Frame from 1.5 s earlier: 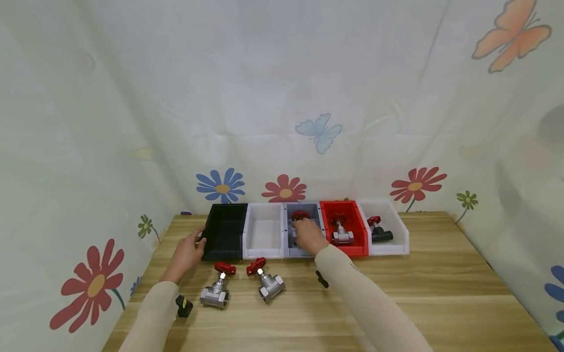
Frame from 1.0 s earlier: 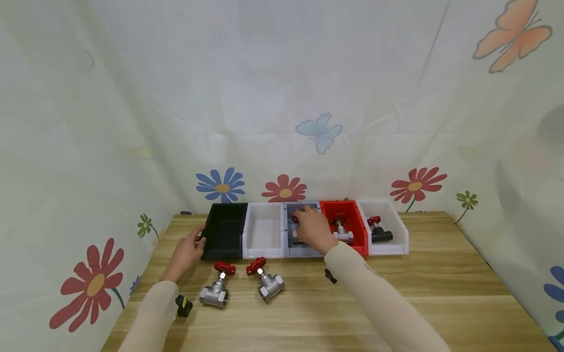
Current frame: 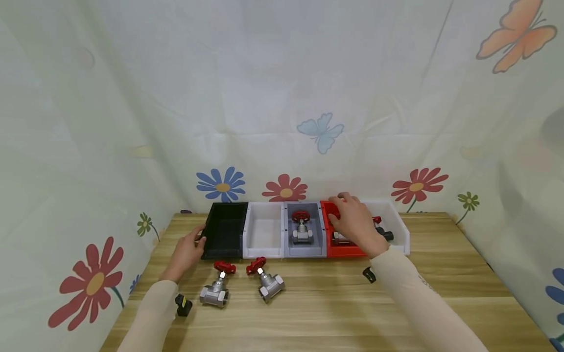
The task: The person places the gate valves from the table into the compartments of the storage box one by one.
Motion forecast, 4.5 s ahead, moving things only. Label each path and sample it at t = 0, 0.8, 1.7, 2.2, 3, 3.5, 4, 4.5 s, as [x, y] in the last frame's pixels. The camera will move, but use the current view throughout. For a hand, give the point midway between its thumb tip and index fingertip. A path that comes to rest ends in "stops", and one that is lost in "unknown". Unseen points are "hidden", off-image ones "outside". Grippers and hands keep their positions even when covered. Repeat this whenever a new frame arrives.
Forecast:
left hand: [202, 229] [202, 229] [201, 230] [201, 229] [202, 229] [201, 226] [213, 226] [231, 233]
right hand: [322, 207] [364, 203] [388, 213] [393, 218] [394, 226] stops

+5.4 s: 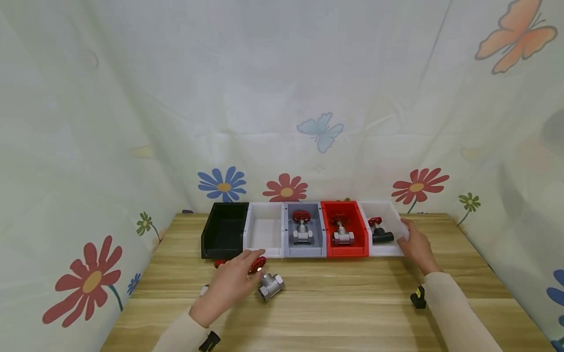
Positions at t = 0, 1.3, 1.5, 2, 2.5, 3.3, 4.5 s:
silver gate valve with red handwheel: [268, 281] [268, 281] [268, 280] [267, 280] [265, 278] [264, 278] [260, 244]
left hand: [261, 260] [273, 279] [273, 280] [273, 283] [267, 285] [264, 285] [262, 255]

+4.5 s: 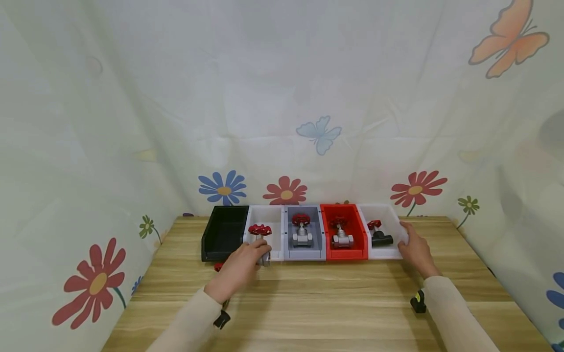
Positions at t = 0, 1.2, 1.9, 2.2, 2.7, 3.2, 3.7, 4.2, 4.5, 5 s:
silver gate valve with red handwheel: [260, 246] [262, 236] [264, 228] [264, 226] [265, 228] [267, 231] stops
left hand: [262, 257] [263, 243] [264, 235] [263, 232] [265, 233] [268, 233] [268, 235] [269, 235] [269, 232] [269, 229]

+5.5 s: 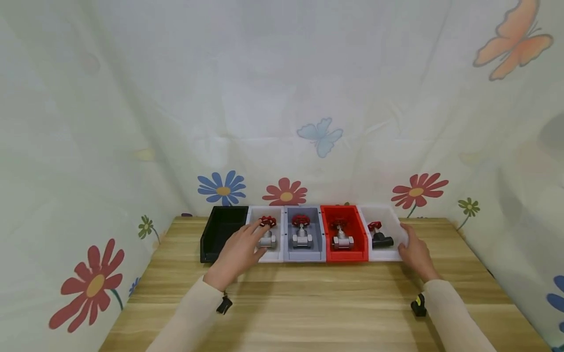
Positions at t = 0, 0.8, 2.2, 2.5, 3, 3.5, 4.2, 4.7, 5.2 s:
left hand: [263, 237] [256, 252] [225, 278] [223, 284] [224, 293] [224, 298] [225, 299] [224, 300] [222, 296]

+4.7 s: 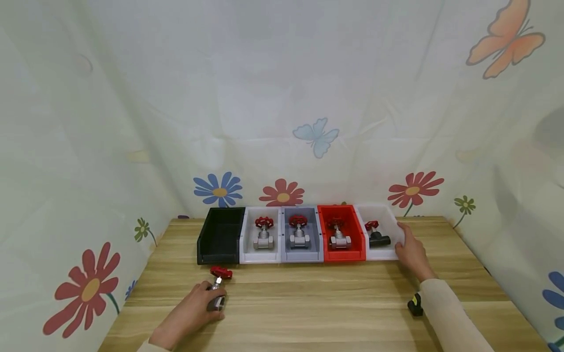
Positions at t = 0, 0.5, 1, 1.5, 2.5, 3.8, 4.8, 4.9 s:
silver gate valve with red handwheel: [215, 291] [212, 287] [208, 278] [212, 268] [217, 242] [221, 231] stops
left hand: [221, 302] [219, 298] [217, 288] [218, 278] [224, 252] [227, 238] stops

